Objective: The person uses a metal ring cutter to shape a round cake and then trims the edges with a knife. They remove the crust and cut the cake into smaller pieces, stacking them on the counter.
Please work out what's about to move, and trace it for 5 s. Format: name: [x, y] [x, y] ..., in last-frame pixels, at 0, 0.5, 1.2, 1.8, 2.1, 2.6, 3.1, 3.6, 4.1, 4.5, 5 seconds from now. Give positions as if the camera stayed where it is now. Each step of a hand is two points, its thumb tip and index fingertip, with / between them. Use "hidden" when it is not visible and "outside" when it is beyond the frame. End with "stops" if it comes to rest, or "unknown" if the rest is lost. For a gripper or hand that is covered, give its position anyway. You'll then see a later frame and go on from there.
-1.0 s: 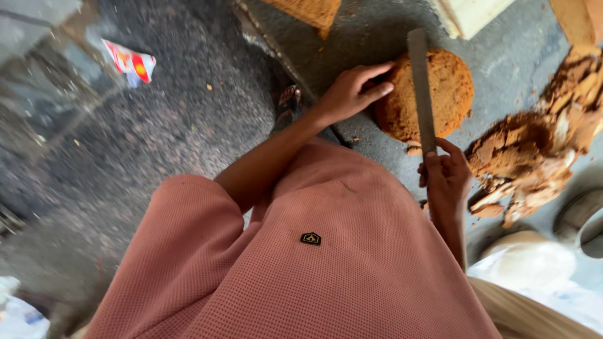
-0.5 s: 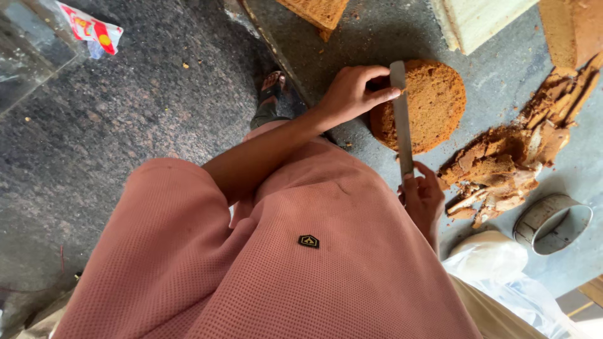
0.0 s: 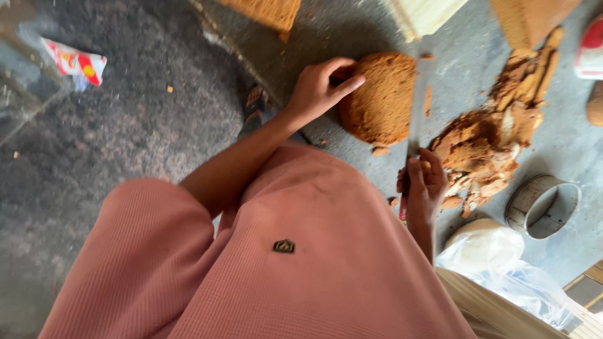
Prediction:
round brown cake: [382, 98] [387, 98] [387, 99] [387, 98] [383, 97] [399, 122] [423, 103] [376, 51] [355, 79] [406, 148] [443, 139]
long knife with red handle: [416, 127] [383, 125] [374, 119] [390, 117] [412, 136] [424, 162] [400, 171] [362, 128] [390, 132] [377, 172] [377, 172]
left hand: [361, 82]/[352, 65] [365, 78]/[350, 62] [366, 81]/[356, 65] [368, 81]/[356, 66] [379, 90]/[353, 54] [403, 120]/[377, 86] [402, 126]/[427, 82] [390, 73]/[388, 24] [370, 74]/[360, 41] [417, 128]/[408, 111] [365, 74]/[359, 45]
right hand: [413, 160]/[414, 152] [393, 161]/[392, 151] [382, 161]/[383, 151] [392, 161]/[392, 151] [408, 167]/[409, 158] [412, 188]/[417, 182] [394, 188]/[399, 189] [371, 159]/[376, 158] [394, 164]/[400, 165] [456, 183]/[431, 149] [464, 172]/[460, 148]

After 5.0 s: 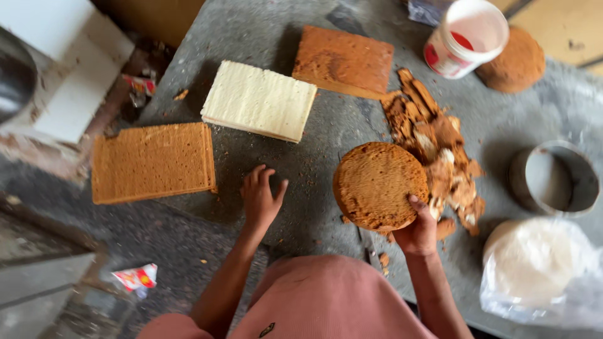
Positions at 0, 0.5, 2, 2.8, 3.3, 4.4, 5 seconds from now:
round brown cake: [380, 186] [305, 48] [261, 45] [261, 45] [261, 45] hidden hidden
long knife with red handle: [368, 245] [368, 245] [333, 204] [362, 217] [387, 216] [347, 199] [340, 204]
left hand: [287, 181]/[271, 168] [286, 183]/[274, 174] [277, 197]/[265, 178] [277, 201]/[252, 174] [282, 199]/[257, 174] [228, 293]/[223, 285] [186, 263]/[187, 252]
right hand: [414, 200]/[402, 183] [337, 47]/[324, 39] [329, 217]/[336, 213] [355, 221]/[361, 226] [383, 218]/[387, 224] [346, 206]/[356, 209] [326, 233]/[348, 219]

